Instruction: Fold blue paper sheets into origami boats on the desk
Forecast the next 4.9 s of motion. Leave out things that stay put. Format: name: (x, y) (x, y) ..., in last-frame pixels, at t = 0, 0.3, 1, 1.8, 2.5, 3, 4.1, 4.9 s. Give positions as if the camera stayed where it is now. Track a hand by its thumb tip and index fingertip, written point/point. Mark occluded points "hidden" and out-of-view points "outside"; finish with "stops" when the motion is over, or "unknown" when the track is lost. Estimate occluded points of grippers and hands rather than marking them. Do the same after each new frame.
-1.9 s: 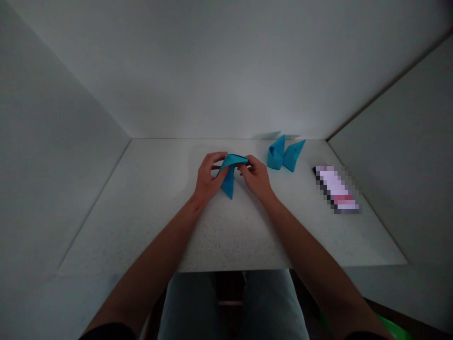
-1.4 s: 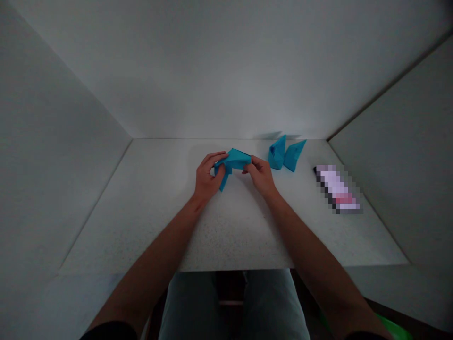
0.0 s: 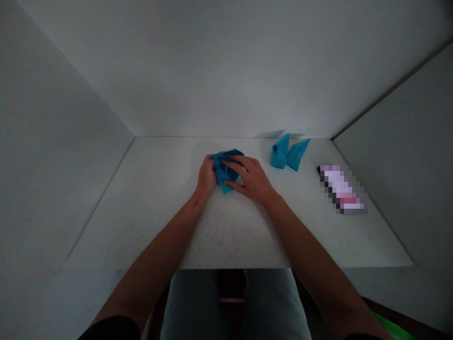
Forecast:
blue origami paper sheet: (226, 169) (227, 169) (245, 180) (245, 174) (241, 176) (244, 163) (180, 208) (142, 199)
right hand: (225, 182)/(222, 163) (232, 169)/(233, 159) (245, 161)/(248, 162) (277, 141)/(273, 151) (258, 147)/(258, 151) (286, 139)/(280, 141) (237, 253)/(232, 232) (297, 165)/(296, 164)

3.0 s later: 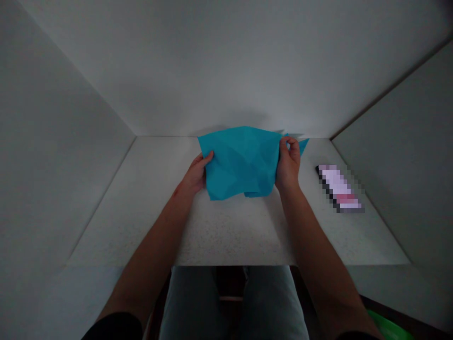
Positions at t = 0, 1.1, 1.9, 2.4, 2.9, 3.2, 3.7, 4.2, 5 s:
blue origami paper sheet: (242, 162) (179, 206) (142, 197) (154, 199) (143, 199) stops
blue origami paper sheet: (303, 145) (303, 145) (297, 152) (255, 151) (227, 148) (228, 168) (245, 181) (242, 165) (234, 165)
left hand: (214, 150)/(217, 150) (192, 201)/(183, 187) (160, 205)/(157, 184) (158, 173)/(145, 159) (204, 153)/(191, 139) (219, 148)/(223, 149) (239, 164)/(241, 158) (248, 177)/(243, 152) (229, 160)/(228, 145)
right hand: (284, 138)/(278, 140) (235, 250)/(230, 229) (295, 164)/(295, 163) (261, 174)/(259, 171) (236, 171)/(232, 169) (233, 176)/(229, 171) (241, 161)/(243, 165) (254, 151)/(255, 159) (242, 165)/(233, 156)

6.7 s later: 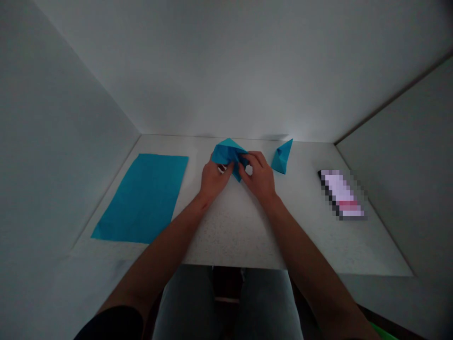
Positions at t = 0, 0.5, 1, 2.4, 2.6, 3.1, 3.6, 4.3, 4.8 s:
blue origami paper sheet: (230, 156) (225, 154) (235, 163) (251, 179) (249, 184) (239, 174) (243, 162) (243, 187) (246, 215)
left hand: (232, 161)/(228, 165) (227, 162)/(222, 162) (224, 163)/(229, 152) (245, 170)/(243, 161) (244, 168)/(242, 161) (232, 161)/(234, 165) (216, 147)/(219, 150) (223, 166)/(225, 168) (205, 191)/(207, 190)
right hand: (241, 164)/(238, 159) (244, 165)/(235, 159) (246, 162)/(244, 158) (243, 164)/(246, 165) (242, 164)/(243, 165) (260, 150)/(258, 158) (290, 142)/(278, 149) (276, 198)/(281, 190) (300, 222)/(299, 203)

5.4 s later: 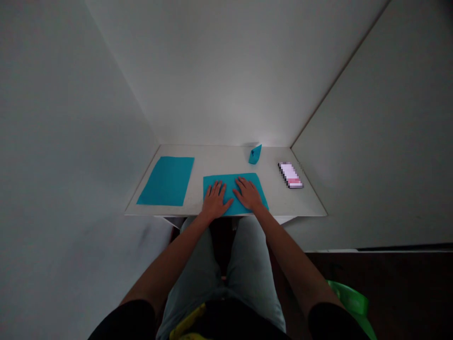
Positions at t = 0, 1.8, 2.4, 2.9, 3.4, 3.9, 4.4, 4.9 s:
blue origami paper sheet: (233, 193) hidden (180, 180) (176, 181) (170, 182) stops
blue origami paper sheet: (255, 154) (255, 154) (255, 154) (255, 154) (255, 154) (255, 155) (247, 158) (228, 168)
right hand: (235, 189)/(235, 180) (255, 194)/(259, 191) (254, 194)/(259, 191) (254, 193)/(258, 192) (254, 194)/(258, 192) (252, 197)/(257, 193) (254, 196)/(258, 192) (233, 161)/(234, 161)

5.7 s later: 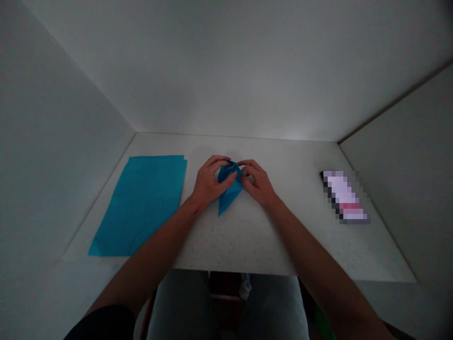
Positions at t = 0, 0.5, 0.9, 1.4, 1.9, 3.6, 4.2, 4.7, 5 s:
blue origami paper sheet: (229, 186) (237, 184) (234, 178) (234, 172) (234, 177) (250, 165) (257, 209) (248, 209) (254, 214)
left hand: (233, 172)/(233, 167) (232, 167)/(227, 173) (225, 161)/(219, 160) (226, 163)/(225, 168) (226, 162)/(226, 154) (218, 153)/(220, 156) (221, 186)/(215, 171) (230, 214)/(219, 190) (219, 224)/(202, 208)
right hand: (241, 177)/(244, 181) (244, 172)/(248, 174) (246, 170)/(251, 173) (248, 169)/(251, 168) (243, 170)/(249, 160) (300, 149)/(294, 156) (303, 180)/(306, 172) (262, 219)/(267, 197) (276, 229)/(285, 207)

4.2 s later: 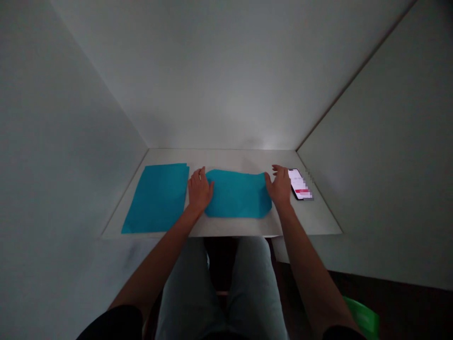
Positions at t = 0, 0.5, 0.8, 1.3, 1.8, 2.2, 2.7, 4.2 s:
blue origami paper sheet: (239, 194) (233, 197) (238, 199) (241, 202) (238, 226) (239, 240) (247, 261) (161, 198)
left hand: (214, 180)/(209, 171) (221, 201)/(212, 186) (214, 209)/(201, 199) (211, 211)/(206, 212) (211, 249)/(204, 248) (204, 233)/(208, 240) (211, 244)/(212, 252) (127, 223)/(129, 233)
right hand: (264, 172)/(268, 168) (244, 203)/(247, 189) (253, 209)/(260, 195) (259, 213)/(273, 202) (275, 242)/(278, 238) (276, 260)/(275, 251) (289, 286)/(287, 276) (244, 210)/(249, 211)

